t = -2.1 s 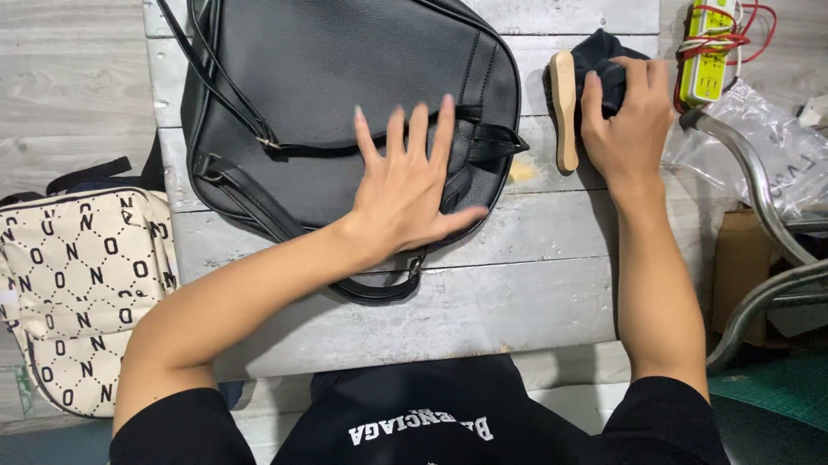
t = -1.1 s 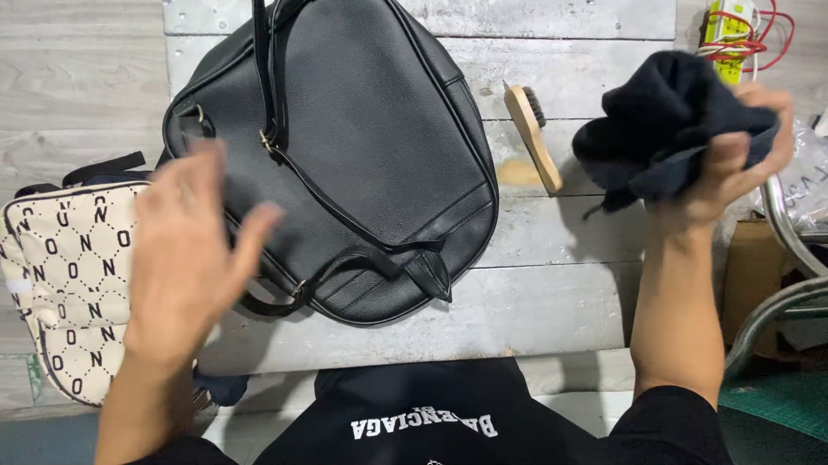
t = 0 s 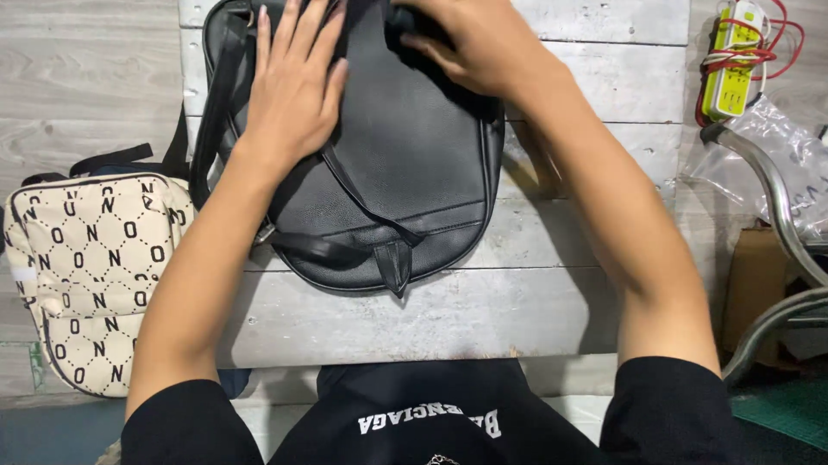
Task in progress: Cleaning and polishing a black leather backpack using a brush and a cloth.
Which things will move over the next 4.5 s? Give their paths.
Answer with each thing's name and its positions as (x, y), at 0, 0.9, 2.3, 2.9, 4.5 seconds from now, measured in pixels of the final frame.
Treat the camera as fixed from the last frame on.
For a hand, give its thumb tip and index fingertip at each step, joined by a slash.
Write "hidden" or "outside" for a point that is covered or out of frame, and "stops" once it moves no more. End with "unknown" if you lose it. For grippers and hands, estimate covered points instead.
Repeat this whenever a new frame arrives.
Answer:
dark cloth: (427, 45) (422, 160) (430, 166) (440, 111) (636, 171)
left hand: (343, 66)/(346, 13) (307, 43)/(321, 2) (314, 56)/(334, 9) (310, 59)/(332, 7) unknown
right hand: (413, 44)/(408, 6) (430, 182)/(366, 177) (449, 177)/(387, 187) (446, 118)/(402, 99) (658, 103)/(651, 111)

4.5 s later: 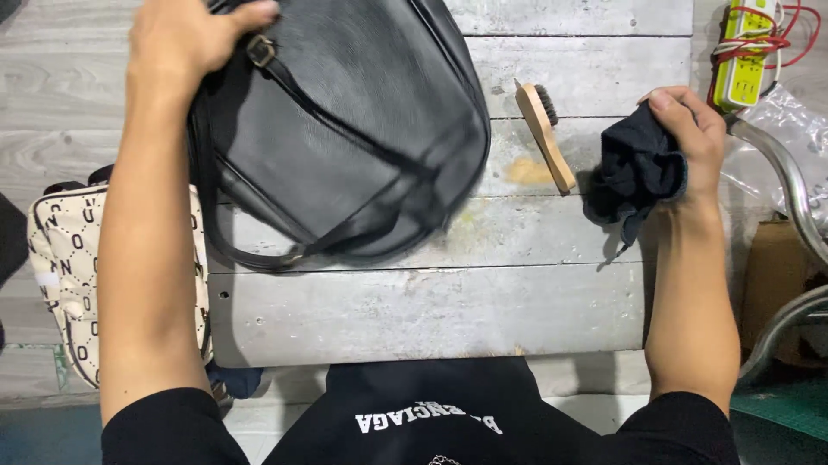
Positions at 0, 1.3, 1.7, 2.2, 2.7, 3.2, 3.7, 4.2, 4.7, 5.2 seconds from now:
black leather backpack: hidden (360, 90) (364, 91) (370, 93) (374, 95) (405, 107) (401, 109) stops
dark cloth: (637, 168) (633, 166) (633, 166) (609, 220) (619, 158) (602, 127) (415, 187) (443, 155) (485, 115) (498, 103)
right hand: (657, 99)/(650, 107) (648, 101)/(651, 106) (645, 102)/(647, 108) (576, 185)/(565, 180) (659, 127)/(642, 125) (599, 126)/(637, 95) (407, 213)/(377, 191) (461, 188)/(407, 174) (472, 157)/(452, 146) (479, 133)/(468, 113)

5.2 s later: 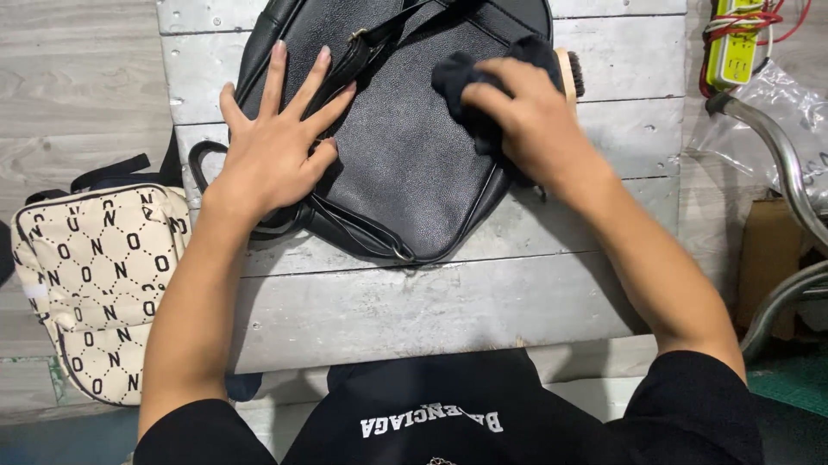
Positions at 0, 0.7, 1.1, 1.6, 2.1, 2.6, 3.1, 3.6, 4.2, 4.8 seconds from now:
dark cloth: (492, 93) (494, 103) (429, 199) (708, 72) (625, 47) stops
wooden brush: (568, 88) (568, 88) (568, 88) (568, 88) (568, 88) (585, 87) (538, 82) (538, 78) (444, 217) (531, 82)
right hand: (473, 125)/(461, 105) (495, 122)/(475, 97) (440, 222)/(385, 211) (701, 62)/(738, 22) (582, 91)/(634, 60) (570, 109)/(607, 54) (545, 96)/(548, 70) (534, 104)/(523, 80) (472, 207)/(455, 192) (538, 115)/(552, 145)

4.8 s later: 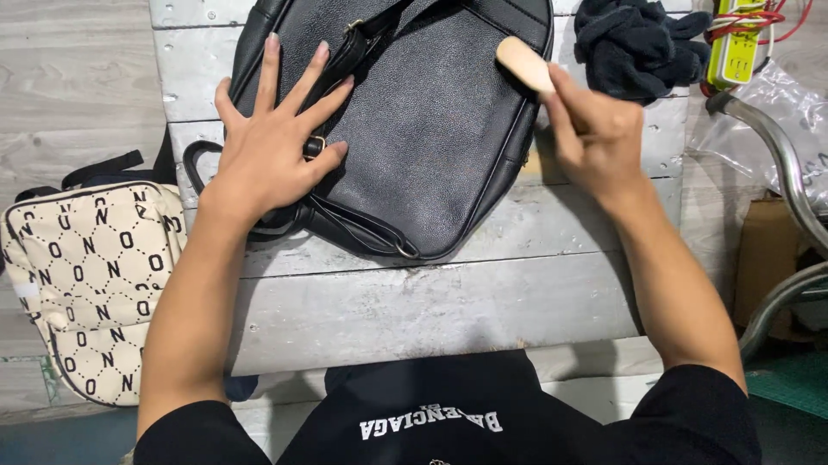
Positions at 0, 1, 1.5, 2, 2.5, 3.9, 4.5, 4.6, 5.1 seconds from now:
black leather backpack: (393, 106) (392, 106) (391, 107) (390, 106) (388, 104) (370, 112) (356, 120) (357, 120) (364, 113)
wooden brush: (540, 81) (448, 218) (488, 132) (518, 72) (446, 123) (333, 111) (320, 62) (305, 194) (359, 147)
left hand: (346, 146)/(352, 83) (347, 147)/(352, 81) (345, 149)/(350, 84) (343, 151)/(349, 83) (331, 150)/(346, 81) (386, 189)/(400, 148) (393, 195)/(423, 164) (396, 203)/(425, 168) (361, 180)/(390, 157)
right hand: (544, 114)/(557, 145) (477, 210)/(452, 194) (507, 148)/(499, 128) (526, 110)/(514, 67) (455, 133)/(452, 109) (375, 96)/(390, 106) (357, 96)/(362, 101) (351, 133)/(371, 150) (425, 164)/(436, 167)

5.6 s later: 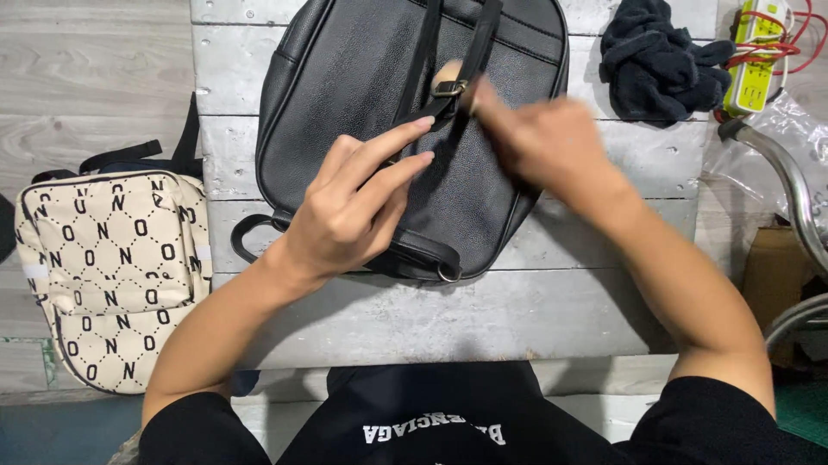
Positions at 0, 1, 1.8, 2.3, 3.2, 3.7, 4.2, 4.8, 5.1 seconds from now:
wooden brush: (466, 93) (483, 252) (503, 264) (543, 139) (443, 157) (341, 163) (446, 158) (614, 152) (587, 169)
left hand: (400, 173)/(425, 153) (382, 150)/(405, 147) (383, 148)/(395, 143) (392, 161)/(405, 123) (386, 147)/(390, 118) (415, 192)/(419, 161) (401, 186)/(415, 151) (405, 174)/(401, 126) (401, 183)/(393, 124)
right hand: (491, 139)/(467, 99) (507, 263)/(465, 234) (526, 280)/(491, 246) (541, 167)/(526, 136) (483, 170)/(442, 144) (421, 76)/(421, 55) (413, 205)/(399, 192) (612, 171)/(628, 135) (631, 118)/(658, 86)

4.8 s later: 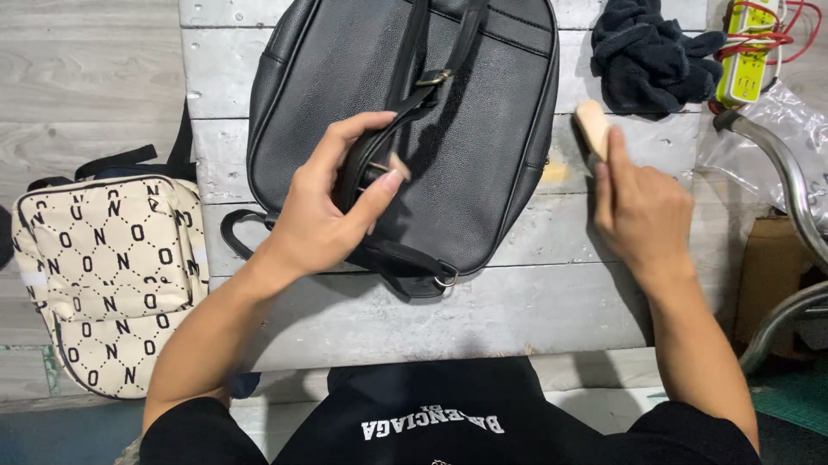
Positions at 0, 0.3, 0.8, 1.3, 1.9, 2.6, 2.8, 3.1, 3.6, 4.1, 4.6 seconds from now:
black leather backpack: (404, 124) (403, 125) (398, 127) (400, 135) (397, 137) (389, 146) stops
dark cloth: (652, 59) (652, 59) (581, 56) (426, 154) (388, 41) (465, 252) (494, 234) (491, 106) (325, 200) (524, 235) (645, 70)
wooden brush: (600, 145) (564, 168) stops
left hand: (393, 172)/(388, 124) (389, 181)/(379, 122) (384, 186)/(385, 137) (369, 187)/(362, 157) (393, 213)/(402, 176) (361, 194)/(377, 161) (370, 197)/(386, 160) (370, 208)/(388, 182) (413, 217)/(450, 182) (354, 198)/(386, 152) (446, 338)/(459, 246)
right hand: (604, 164)/(618, 128) (621, 111)/(647, 78) (580, 87)/(586, 14) (432, 163)/(416, 133) (369, 34)/(352, 3) (502, 270)/(463, 258) (532, 236)/(490, 220) (496, 114)/(475, 95) (344, 217)/(334, 214) (543, 245)/(521, 257) (659, 107)/(640, 61)

